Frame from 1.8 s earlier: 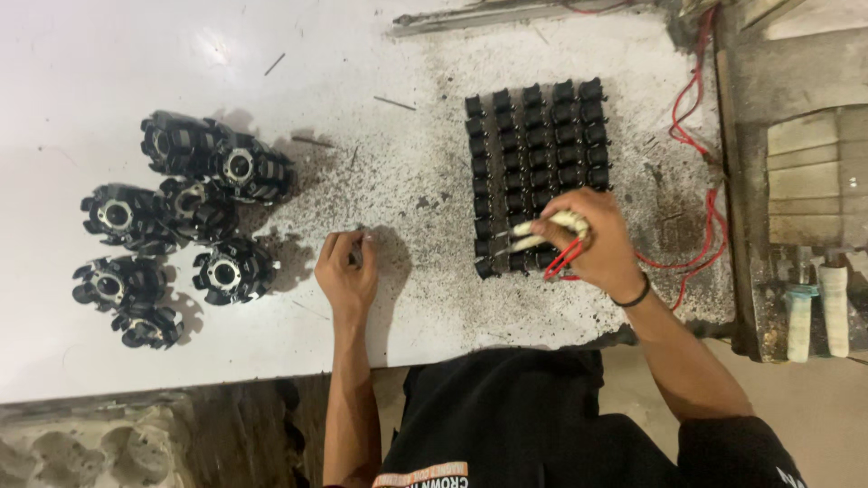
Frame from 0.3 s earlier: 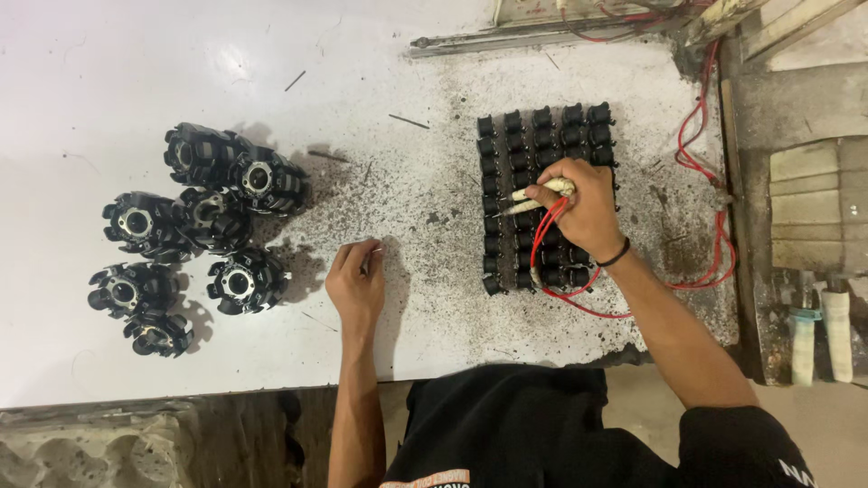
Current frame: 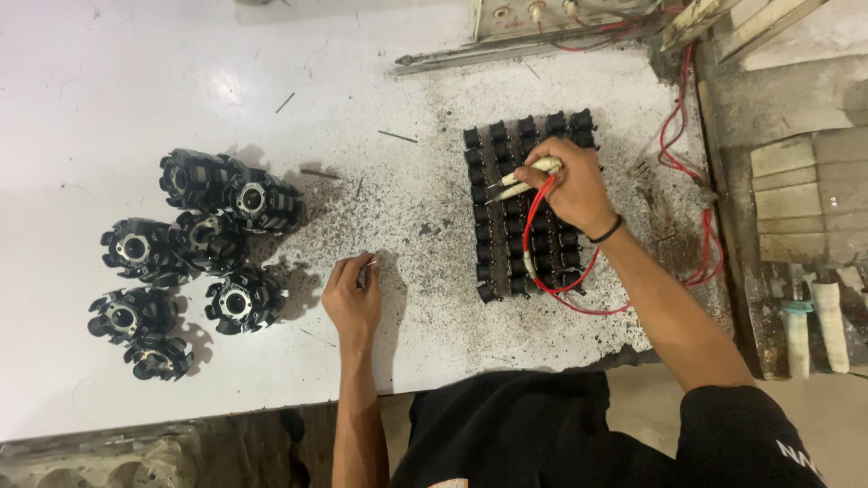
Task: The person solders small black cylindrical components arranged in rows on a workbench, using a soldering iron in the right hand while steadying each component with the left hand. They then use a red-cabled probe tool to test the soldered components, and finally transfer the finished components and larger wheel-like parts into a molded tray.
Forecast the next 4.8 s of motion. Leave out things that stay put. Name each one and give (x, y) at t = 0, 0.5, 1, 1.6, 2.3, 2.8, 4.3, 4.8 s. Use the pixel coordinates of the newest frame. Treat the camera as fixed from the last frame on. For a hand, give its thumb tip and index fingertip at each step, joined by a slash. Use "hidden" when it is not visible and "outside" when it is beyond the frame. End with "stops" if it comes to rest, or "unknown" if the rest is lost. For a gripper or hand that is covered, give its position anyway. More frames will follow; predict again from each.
red-cabled test probe: (526, 178) (529, 157) (524, 136) (522, 118) (692, 152) outside hidden hidden
left hand: (375, 260)/(370, 256) (376, 261)/(370, 258) (376, 258)/(371, 256) (376, 260)/(371, 255) (364, 262)/(363, 256) (354, 262)/(359, 255) unknown
right hand: (518, 175)/(532, 166) (517, 158)/(533, 148) (514, 136)/(527, 127) (513, 113)/(526, 107) (684, 154)/(699, 149) outside (376, 202)/(365, 206) (504, 183)/(475, 192)

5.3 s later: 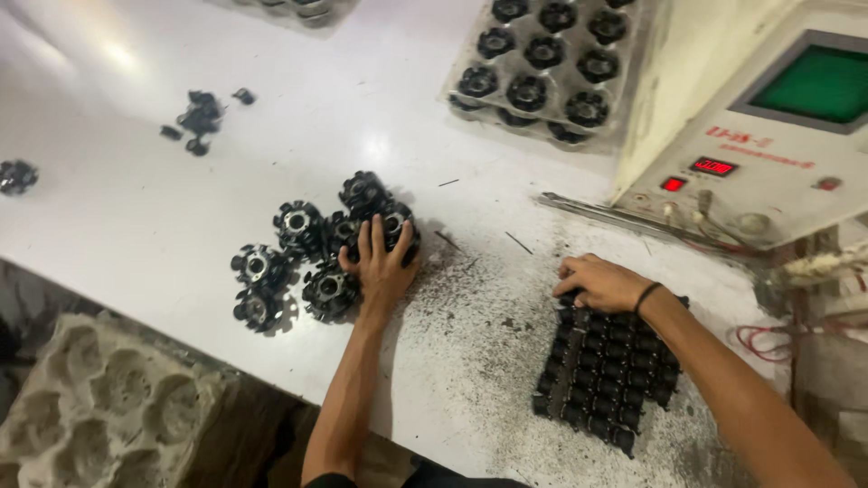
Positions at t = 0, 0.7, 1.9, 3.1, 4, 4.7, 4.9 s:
clear molded plastic tray: (108, 413) (108, 413) outside (392, 402) (419, 328) (416, 349) (416, 351)
bunch of small black coils 1: (570, 296) (569, 291) (579, 291) (586, 290) (546, 264) stops
bunch of small black coils 2: hidden hidden hidden hidden (583, 367) (513, 326) (505, 326)
left hand: (421, 248)/(405, 224) (251, 367)/(203, 361) outside (442, 315)/(451, 290) (444, 268)/(459, 239) (460, 263)/(472, 232) (466, 262)/(473, 231)
right hand: (575, 307)/(556, 296) (575, 304)/(553, 289) (583, 299)/(570, 285) (583, 302)/(570, 283) (586, 375)/(549, 365) (539, 343)/(512, 324) (552, 434)/(536, 403)

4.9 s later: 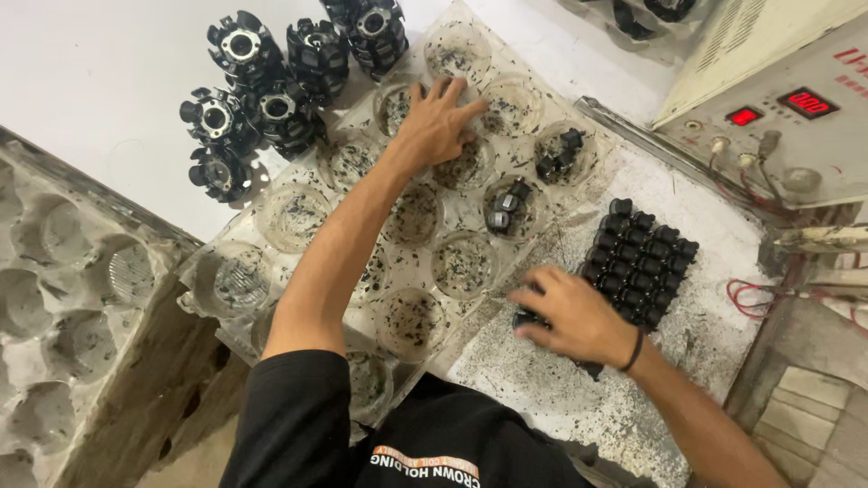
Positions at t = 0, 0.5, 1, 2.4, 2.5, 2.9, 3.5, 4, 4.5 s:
bunch of small black coils 3: (529, 312) (478, 270) (469, 268) stops
bunch of small black coils 4: hidden (613, 227) (611, 232) (506, 109) stops
bunch of small black coils 5: hidden hidden hidden (488, 167) (461, 164) stops
bunch of small black coils 6: hidden hidden hidden (561, 322) (561, 322) (553, 321) (409, 215) stops
bunch of small black coils 7: hidden hidden hidden hidden hidden hidden hidden (634, 209) (460, 66)
left hand: (470, 139)/(487, 103) (472, 139)/(485, 108) (467, 139)/(483, 104) (475, 128)/(483, 74) (475, 120)/(479, 72) (472, 122)/(479, 77) (469, 123)/(475, 79) (472, 123)/(475, 77) (471, 116)/(456, 48)
right hand: (524, 318)/(515, 289) (471, 284)/(475, 270) (610, 252)/(587, 241) (502, 197)/(482, 184) (498, 191)/(476, 189) (550, 342)/(533, 316) (552, 214)/(527, 214) (626, 224)/(599, 211) (555, 104)/(522, 105)

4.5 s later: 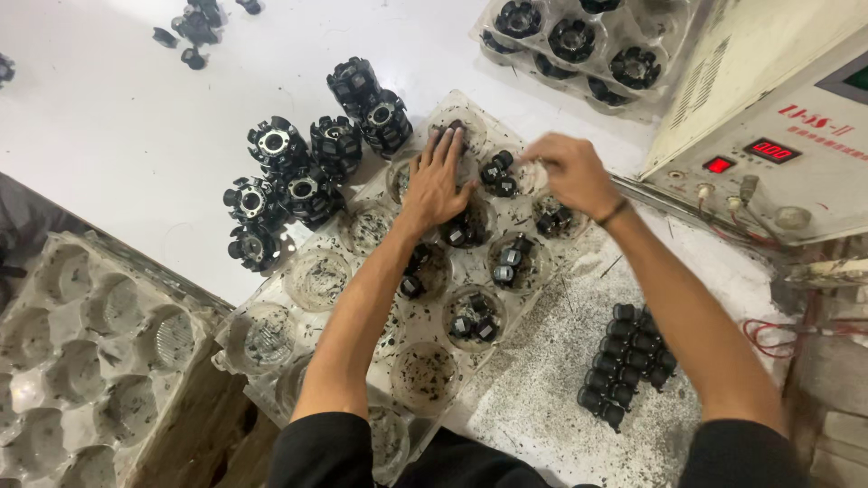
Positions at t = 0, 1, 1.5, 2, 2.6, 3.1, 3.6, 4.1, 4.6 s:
clear molded plastic tray: (414, 278) (412, 274) (421, 276) (440, 262) stops
bunch of small black coils 9: (597, 386) (605, 390) (382, 234) (403, 215) (394, 217) (395, 213) (399, 213) hidden hidden
bunch of small black coils 10: hidden hidden (667, 307) (475, 355) (447, 380) stops
bunch of small black coils 11: hidden hidden hidden (648, 350) (636, 369) (368, 344) stops
bunch of small black coils 12: hidden hidden hidden hidden (675, 320) (675, 320) (702, 315) (498, 276) (337, 274)
left hand: (474, 182)/(456, 127) (596, 428)/(630, 384) (416, 242)/(386, 215) (434, 233)/(402, 205) (438, 240)/(405, 212) (438, 237)/(406, 209) (439, 236)/(409, 211) (439, 232)/(412, 213) (430, 235)/(415, 210)
right hand: (548, 167)/(518, 169) (455, 185)/(428, 183) (677, 320)/(644, 305) (500, 371)/(475, 362) (653, 374)/(625, 356) (488, 324)/(455, 325) (722, 340)/(689, 322) (512, 289)/(489, 271) (533, 267)/(504, 266)

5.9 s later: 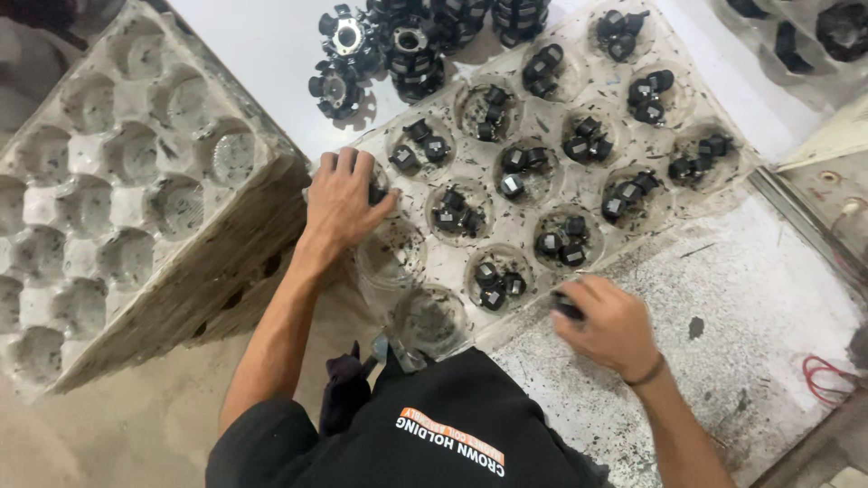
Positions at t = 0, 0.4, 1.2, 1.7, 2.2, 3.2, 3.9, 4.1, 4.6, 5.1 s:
clear molded plastic tray: (522, 174) (519, 170) (521, 171) (529, 201) (583, 88) outside outside outside stops
bunch of small black coils 1: (700, 157) (700, 157) (691, 157) (740, 156) outside outside outside outside outside hidden
bunch of small black coils 2: (629, 195) (629, 195) (623, 195) (649, 208) (740, 117) outside outside outside outside hidden
bunch of small black coils 3: (562, 240) (562, 240) (558, 239) (576, 261) (623, 174) outside outside outside stops
bunch of small black coils 4: (648, 95) (648, 95) (644, 99) (680, 98) outside outside outside outside outside hidden
bunch of small black coils 5: (586, 140) (586, 140) (583, 140) (606, 159) (687, 51) outside outside outside outside hidden
bunch of small black coils 6: (521, 169) (521, 169) (519, 166) (534, 187) (591, 73) outside outside outside outside hidden
bunch of small black coils 7: (620, 33) (620, 33) (615, 34) (643, 46) outside outside outside outside outside hidden
bunch of small black coils 8: (542, 69) (542, 69) (541, 69) (562, 97) outside outside outside outside outside hidden
bunch of small black coils 9: (490, 111) (490, 111) (489, 111) (509, 133) outside outside outside outside outside hidden
bunch of small black coils 10: (498, 285) (495, 283) (491, 279) (504, 310) (537, 200) outside outside outside stops
bunch of small black coils 11: (457, 214) (457, 214) (452, 209) (473, 218) (517, 73) outside outside outside outside hidden
bunch of small black coils 12: (419, 145) (419, 145) (419, 143) (431, 150) outside outside outside outside outside hidden
bunch of small black coils 13: (373, 190) (348, 186) (348, 182) (352, 171) outside outside outside outside stops
bunch of small black coils 14: (567, 306) (386, 247) (387, 244) (398, 254) (419, 72) outside outside outside stops
black wheel-like stator 1: hidden hidden hidden hidden hidden hidden hidden hidden outside (532, 17)
black wheel-like stator 2: hidden hidden hidden hidden hidden hidden hidden outside outside (601, 49)
left hand: (400, 193)/(376, 162) (324, 223)/(310, 206) (359, 239)/(368, 222) (347, 249)/(356, 221) (338, 15)/outside outside outside outside outside (525, 65)/outside
right hand: (558, 312)/(568, 293) (462, 250)/(437, 235) (734, 139)/(758, 137) (814, 118)/(810, 122) outside outside outside outside outside (581, 68)/(604, 51)

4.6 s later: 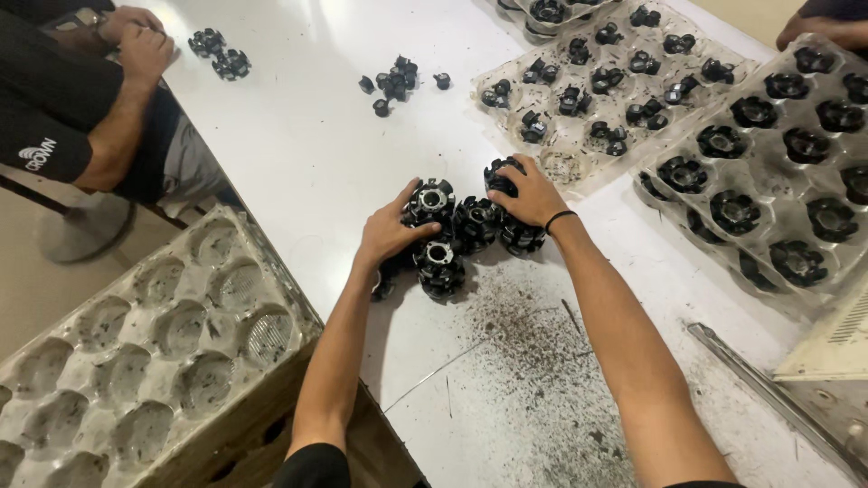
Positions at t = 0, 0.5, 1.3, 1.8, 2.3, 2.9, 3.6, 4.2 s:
black wheel-like stator 1: (433, 201) (536, 252) (686, 472) outside outside outside stops
black wheel-like stator 2: (505, 176) (599, 269) outside outside outside outside stops
black wheel-like stator 3: hidden hidden (710, 394) (710, 394) (710, 394) (712, 388) outside outside
left hand: (439, 228)/(415, 178) (533, 284)/(525, 222) outside/(681, 475) outside outside (735, 456)/(747, 409) outside outside
right hand: (490, 195)/(499, 173) (583, 286)/(602, 273) outside outside outside outside outside outside

